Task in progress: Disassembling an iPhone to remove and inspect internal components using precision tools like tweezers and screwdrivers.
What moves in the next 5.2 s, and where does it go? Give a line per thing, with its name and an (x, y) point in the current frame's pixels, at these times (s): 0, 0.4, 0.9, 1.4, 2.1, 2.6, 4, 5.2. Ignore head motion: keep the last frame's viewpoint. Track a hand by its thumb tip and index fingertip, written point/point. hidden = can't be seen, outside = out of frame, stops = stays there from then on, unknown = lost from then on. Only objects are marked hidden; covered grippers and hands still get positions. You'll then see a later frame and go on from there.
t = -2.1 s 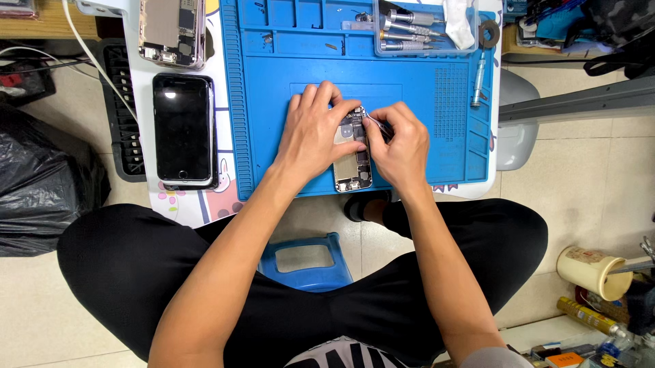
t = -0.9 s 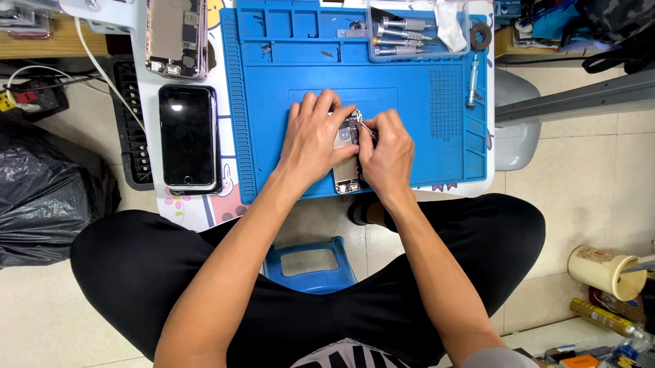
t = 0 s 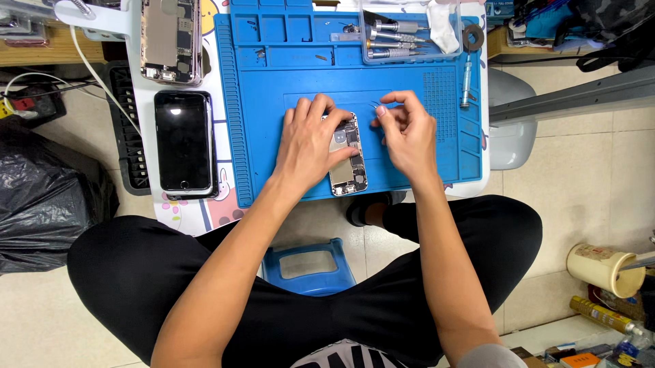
curved metal tweezers: (390, 111) (380, 120) (372, 120) (365, 117) (362, 117) (362, 116) (376, 125) (373, 122)
right hand: (379, 108)/(379, 102) (373, 115)/(369, 110) (368, 113)/(362, 114) (365, 110)/(360, 115) (368, 110)/(359, 113) (369, 114)/(359, 114) (371, 125)/(365, 121) (367, 120)/(362, 117)

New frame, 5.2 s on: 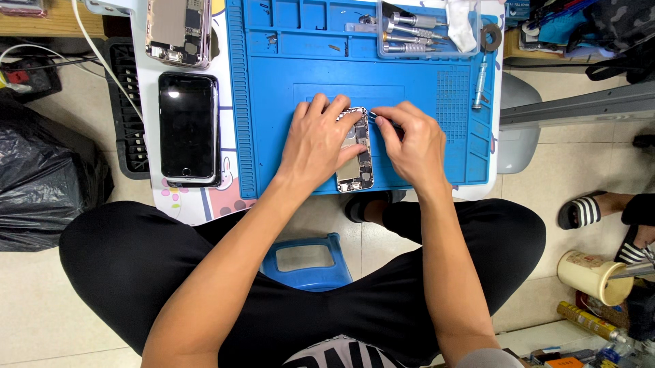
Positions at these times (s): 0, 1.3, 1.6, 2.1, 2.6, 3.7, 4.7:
curved metal tweezers: (385, 119) (385, 115) (385, 114) (385, 113) (399, 115) (400, 122) (395, 118)
left hand: (361, 149)/(357, 117) (360, 147)/(356, 117) (360, 147)/(357, 117) (360, 147)/(357, 117) (359, 146)/(357, 116) (361, 116)/(355, 111) (348, 105)/(344, 108)
right hand: (378, 115)/(373, 113) (382, 110)/(371, 110) (382, 109)/(372, 110) (380, 109)/(375, 108) (388, 110)/(388, 102) (392, 118)/(389, 109) (385, 111)/(382, 104)

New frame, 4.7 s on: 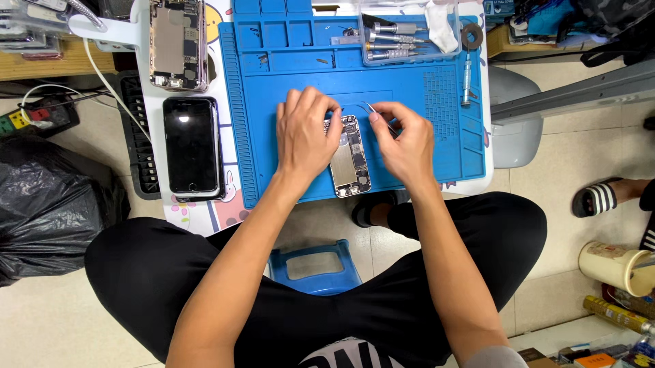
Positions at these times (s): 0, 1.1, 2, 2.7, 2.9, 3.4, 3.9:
curved metal tweezers: (384, 121) (379, 106) (374, 120) (364, 149) (365, 157) (376, 171) (479, 131)
tiny square phone component: hidden (329, 102) (350, 112) (342, 135) (343, 142) (345, 155) hidden
left hand: (338, 113)/(335, 116) (325, 107)/(324, 111) (348, 115)/(348, 118) (343, 136)/(353, 132) (345, 142)/(350, 137) (339, 151)/(353, 153) (315, 167)/(329, 166)
right hand: (374, 116)/(371, 109) (374, 105)/(376, 89) (356, 112)/(354, 111) (347, 144)/(349, 146) (349, 151)/(351, 151) (360, 169)/(359, 172) (437, 122)/(448, 127)

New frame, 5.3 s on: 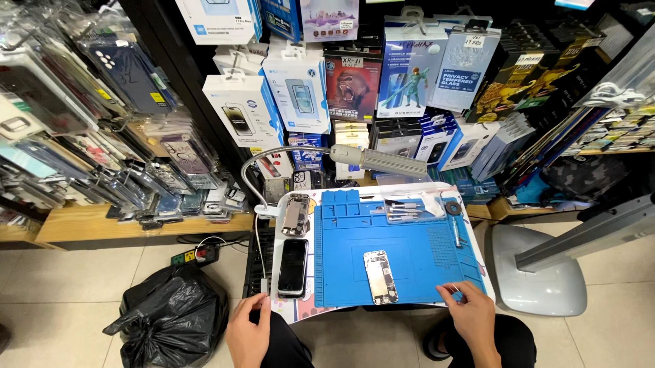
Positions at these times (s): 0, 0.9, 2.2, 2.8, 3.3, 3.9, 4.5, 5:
curved metal tweezers: (457, 294) (495, 261) (500, 261) (496, 262) (495, 263) (483, 245) (457, 234) (421, 222)
left hand: (265, 300)/(267, 297) (248, 256)/(261, 258) (265, 273)/(261, 282) (264, 276)/(259, 284) (263, 276)/(258, 286) (266, 272)/(265, 281) (357, 275)/(357, 276) (388, 277)/(388, 272)
right hand: (439, 289)/(443, 293) (474, 259)/(479, 260) (494, 265)/(499, 268) (490, 266)/(494, 268) (489, 268)/(493, 270) (472, 246)/(477, 246) (438, 234)/(443, 233) (411, 221)/(409, 217)

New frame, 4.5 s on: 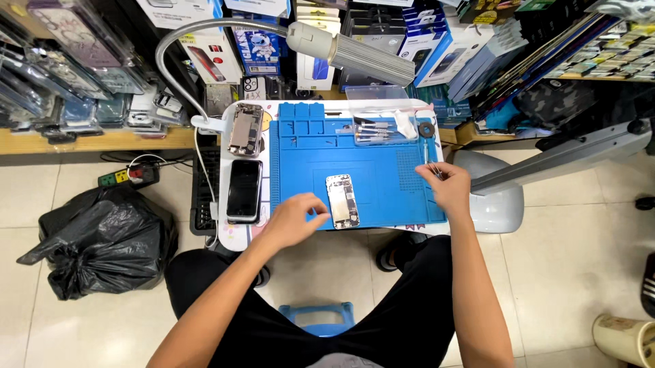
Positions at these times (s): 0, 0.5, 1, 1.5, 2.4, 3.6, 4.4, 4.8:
opened iPhone chassis with exposed logic board: (343, 201) (351, 215) (354, 219) (357, 217) (359, 219) (360, 216) (357, 222) (359, 224)
curved metal tweezers: (437, 171) (397, 155) (376, 158) (382, 158) (376, 155) (395, 154) (382, 152) (381, 153)
left hand: (326, 217)/(325, 218) (358, 215)/(358, 210) (363, 215)/(362, 206) (364, 217)/(364, 207) (366, 216)/(365, 207) (367, 208)/(366, 201) (354, 181)/(341, 168) (355, 179)/(341, 167)
right hand: (417, 170)/(422, 169) (386, 154)/(384, 150) (366, 161)/(365, 155) (372, 159)/(373, 154) (368, 154)/(369, 152) (398, 164)/(390, 162) (381, 149)/(384, 144) (371, 155)/(370, 153)

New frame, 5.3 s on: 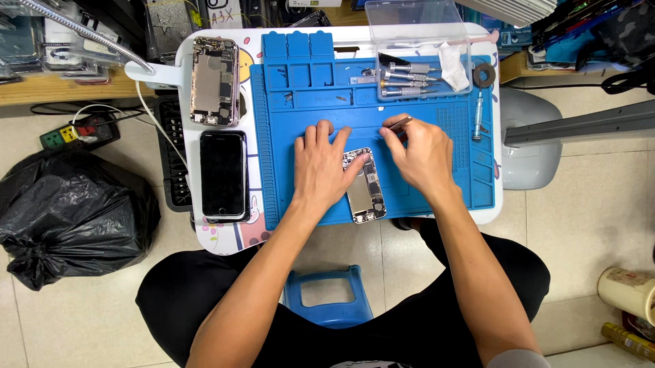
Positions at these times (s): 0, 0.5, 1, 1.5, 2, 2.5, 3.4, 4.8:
curved metal tweezers: (397, 125) (380, 130) (377, 131) (378, 131) (422, 116) (418, 112) stops
right hand: (387, 129)/(385, 126) (369, 129)/(364, 126) (367, 129)/(362, 128) (367, 129)/(363, 128) (411, 112)/(404, 110) (405, 109)/(401, 106) (408, 107)/(401, 112) (408, 105)/(400, 111)

